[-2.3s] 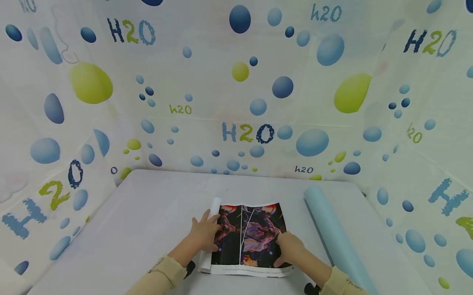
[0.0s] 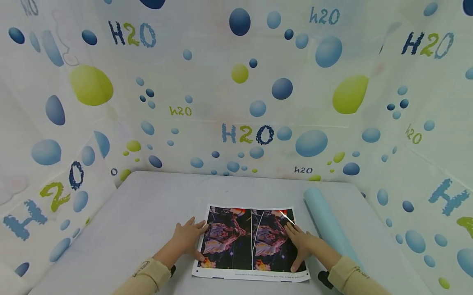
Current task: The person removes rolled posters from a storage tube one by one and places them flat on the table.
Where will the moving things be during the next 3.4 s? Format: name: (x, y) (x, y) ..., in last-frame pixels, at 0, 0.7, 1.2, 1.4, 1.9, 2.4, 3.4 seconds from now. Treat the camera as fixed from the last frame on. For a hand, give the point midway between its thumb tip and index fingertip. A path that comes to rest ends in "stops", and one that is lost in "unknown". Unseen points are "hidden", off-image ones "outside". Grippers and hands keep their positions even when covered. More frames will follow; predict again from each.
left hand: (199, 243) (204, 255) (210, 260) (212, 266) (219, 279) (229, 288) (225, 293)
right hand: (283, 248) (283, 244) (289, 240) (282, 238) (268, 225) (265, 221) (259, 219)

